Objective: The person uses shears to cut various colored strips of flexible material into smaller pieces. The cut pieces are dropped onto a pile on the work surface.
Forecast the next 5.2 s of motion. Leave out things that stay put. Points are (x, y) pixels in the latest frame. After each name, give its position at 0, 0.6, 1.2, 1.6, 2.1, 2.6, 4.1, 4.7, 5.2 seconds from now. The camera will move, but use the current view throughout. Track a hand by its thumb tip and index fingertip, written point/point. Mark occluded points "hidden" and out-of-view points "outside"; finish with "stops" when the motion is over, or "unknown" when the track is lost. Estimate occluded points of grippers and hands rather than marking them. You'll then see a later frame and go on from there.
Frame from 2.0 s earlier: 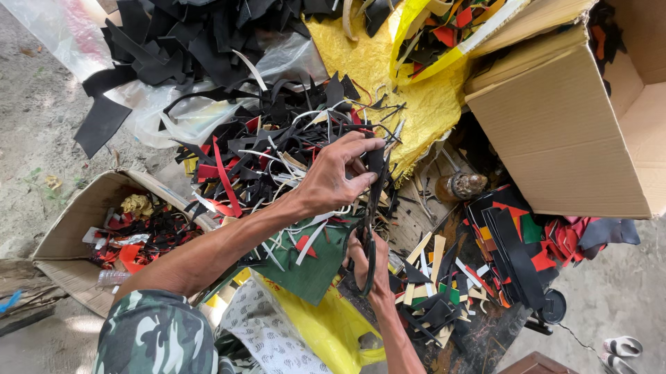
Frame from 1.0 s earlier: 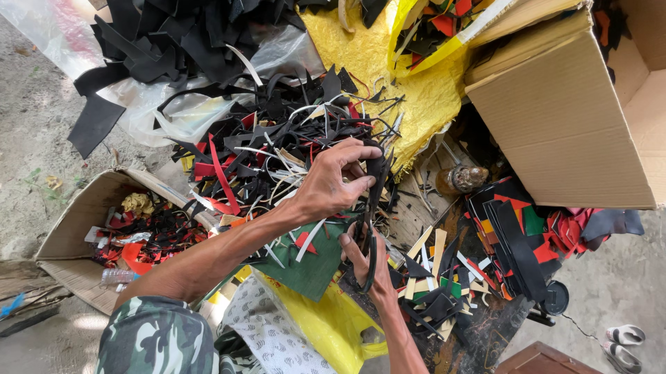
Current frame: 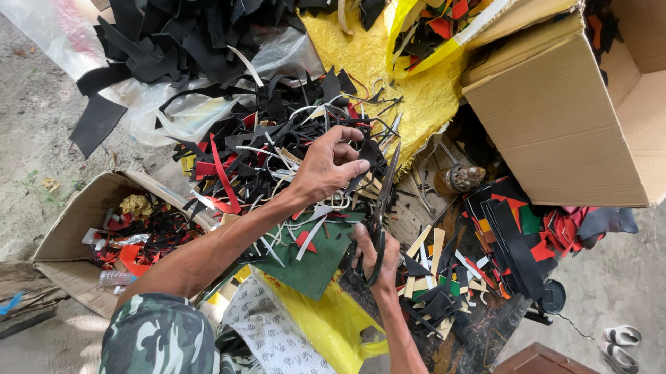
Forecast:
large black-handled metal shears: (379, 212) (436, 185) (455, 245) (480, 271) (425, 187) (421, 167) (439, 152) (435, 157) (429, 173)
small black strip of material: (364, 164) (383, 202) hidden hidden hidden hidden hidden hidden hidden
pointed black scrap of material: hidden hidden hidden hidden (376, 162) (382, 163) (391, 186) (393, 192) (386, 175)
left hand: (364, 166)/(359, 143) (362, 220)/(356, 205) (344, 177)/(351, 161) (333, 159)/(345, 157) (380, 148)/(379, 153) (378, 128)/(386, 153) (369, 227)/(357, 217) (381, 195)/(383, 175) (381, 164)/(377, 144)
right hand: (359, 227)/(356, 239) (398, 196)/(398, 201) (441, 256)/(442, 262) (459, 284)/(469, 288) (396, 200)/(391, 200) (386, 181)/(386, 182) (403, 168)/(404, 173) (402, 175)/(403, 178) (393, 188)/(395, 188)

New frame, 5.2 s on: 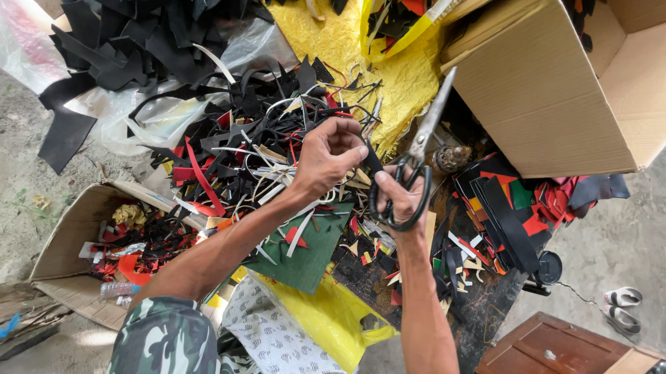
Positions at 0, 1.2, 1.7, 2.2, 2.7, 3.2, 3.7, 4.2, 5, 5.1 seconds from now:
large black-handled metal shears: (415, 156) (374, 194) (371, 194) (373, 203) (364, 204) (365, 200) stops
pointed black scrap of material: (373, 162) (367, 139) (368, 145) (356, 124) (364, 130) (367, 130) (368, 132) (364, 127) (369, 142) (369, 144)
left hand: (366, 151)/(361, 131) (361, 140)/(357, 138) (364, 146)/(360, 146) (358, 134)/(350, 105) (362, 140)/(360, 122) (366, 140)/(363, 124) (368, 141)/(365, 127) (361, 139)/(358, 117) (364, 151)/(366, 134) (366, 155)/(367, 136)
right hand: (380, 174)/(383, 174) (353, 212)/(354, 219) (352, 211)/(348, 219) (346, 223)/(349, 232) (339, 227)/(344, 230) (347, 216)/(345, 225) (347, 215)/(347, 227) (345, 227)/(346, 229) stops

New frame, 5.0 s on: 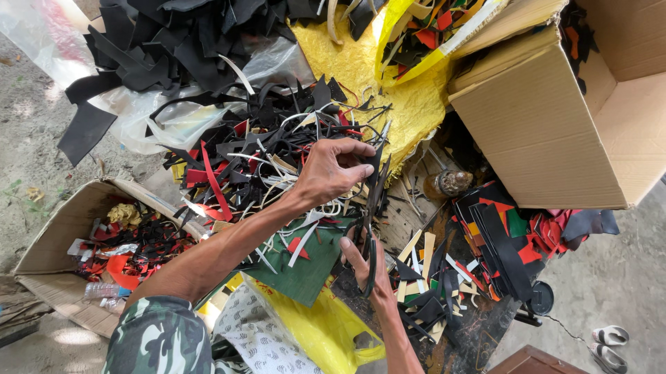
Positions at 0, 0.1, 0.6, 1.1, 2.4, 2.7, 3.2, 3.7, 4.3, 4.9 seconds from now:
large black-handled metal shears: (368, 220) (370, 219) (373, 220) (374, 218) (382, 228) (376, 225) stops
pointed black scrap of material: (375, 161) (375, 163) (380, 170) (378, 178) (363, 143) (378, 151) (381, 155) (379, 156) stops
left hand: (370, 170)/(372, 154) (371, 173)/(373, 156) (376, 179)/(377, 162) (373, 187)/(379, 170) (358, 147)/(360, 120) (372, 154)/(374, 142) (376, 159)/(373, 148) stops
right hand: (344, 242)/(348, 246) (346, 242)/(349, 245) (357, 240)/(356, 253) (357, 236)/(355, 248) (360, 251)/(359, 245) (354, 259)/(355, 247) (352, 244)/(354, 245) (358, 249)/(360, 251) stops

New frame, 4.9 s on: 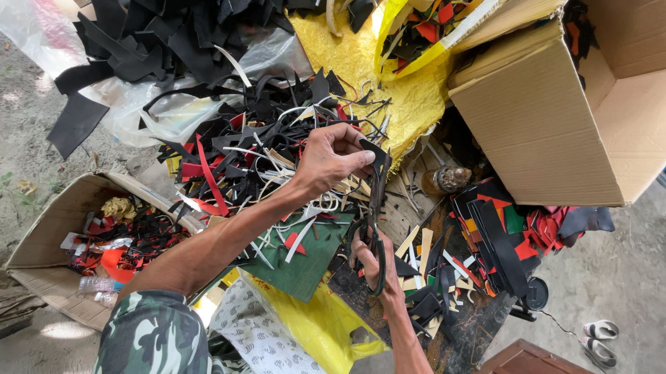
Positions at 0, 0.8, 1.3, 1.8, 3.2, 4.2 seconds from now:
large black-handled metal shears: (374, 218) (373, 216) (416, 210) (442, 189) (373, 227) (412, 194)
pointed black scrap of material: (376, 155) (372, 154) (366, 160) (373, 185) (378, 190) (371, 185)
left hand: (371, 155)/(367, 147) (369, 157)/(370, 147) (360, 161)/(359, 153) (366, 187)/(370, 184) (377, 181)/(378, 183) (369, 193)/(367, 171)
right hand: (358, 245)/(360, 250) (359, 237)/(359, 246) (386, 224)/(381, 234) (402, 193)/(398, 200) (357, 240)/(354, 249) (375, 204)/(374, 207)

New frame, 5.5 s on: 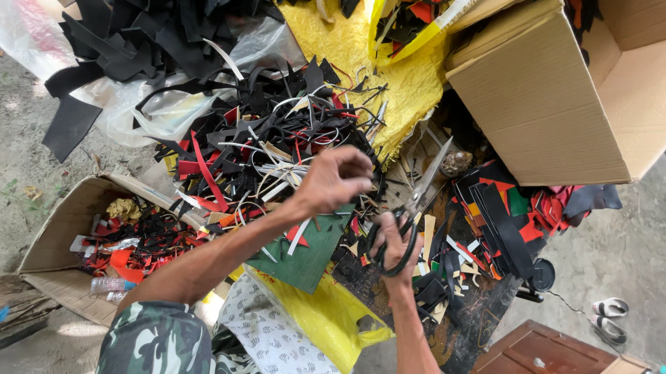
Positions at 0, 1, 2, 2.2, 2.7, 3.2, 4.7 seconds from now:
large black-handled metal shears: (411, 208) (473, 237) (391, 209) (379, 208) (350, 203) (364, 202) (399, 179)
beige strip of material: hidden hidden (332, 91) (332, 87) (341, 125) (339, 143) (357, 161)
left hand: (370, 186)/(369, 173) (321, 172)/(323, 175) (340, 84)/(335, 83) (343, 83)/(333, 56) (340, 117)/(340, 122) (346, 142)/(340, 144) (355, 179)/(353, 175)
right hand: (388, 220)/(378, 225) (455, 256)/(458, 260) (371, 226)/(373, 227) (358, 226)/(359, 229) (329, 222)/(327, 224) (343, 209)/(342, 227) (369, 196)/(366, 200)

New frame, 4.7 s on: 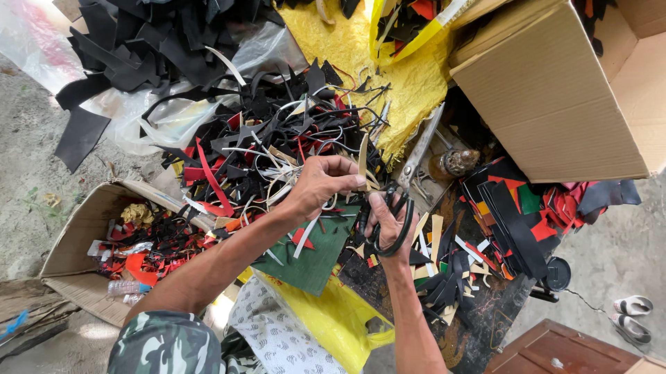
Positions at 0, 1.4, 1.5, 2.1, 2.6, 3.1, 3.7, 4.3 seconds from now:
large black-handled metal shears: (405, 179) (366, 212) (366, 211) (366, 209) (367, 210) (408, 198) (501, 291) (444, 249)
beige strip of material: (363, 161) (368, 121) (369, 125) (368, 129) (367, 136) (373, 192) (468, 288) hidden
left hand: (361, 180)/(359, 176) (364, 145)/(367, 130) (365, 147)/(367, 134) (364, 154)/(366, 136) (363, 159)/(365, 133) (368, 210)/(364, 188) (355, 176)/(364, 170) (327, 145)/(330, 140)
right hand: (375, 197)/(372, 201) (344, 236)/(346, 234) (342, 234)/(346, 235) (356, 237)/(356, 240) (354, 231)/(354, 244) (375, 213)/(373, 215) (481, 308)/(498, 313) (425, 267)/(430, 268)

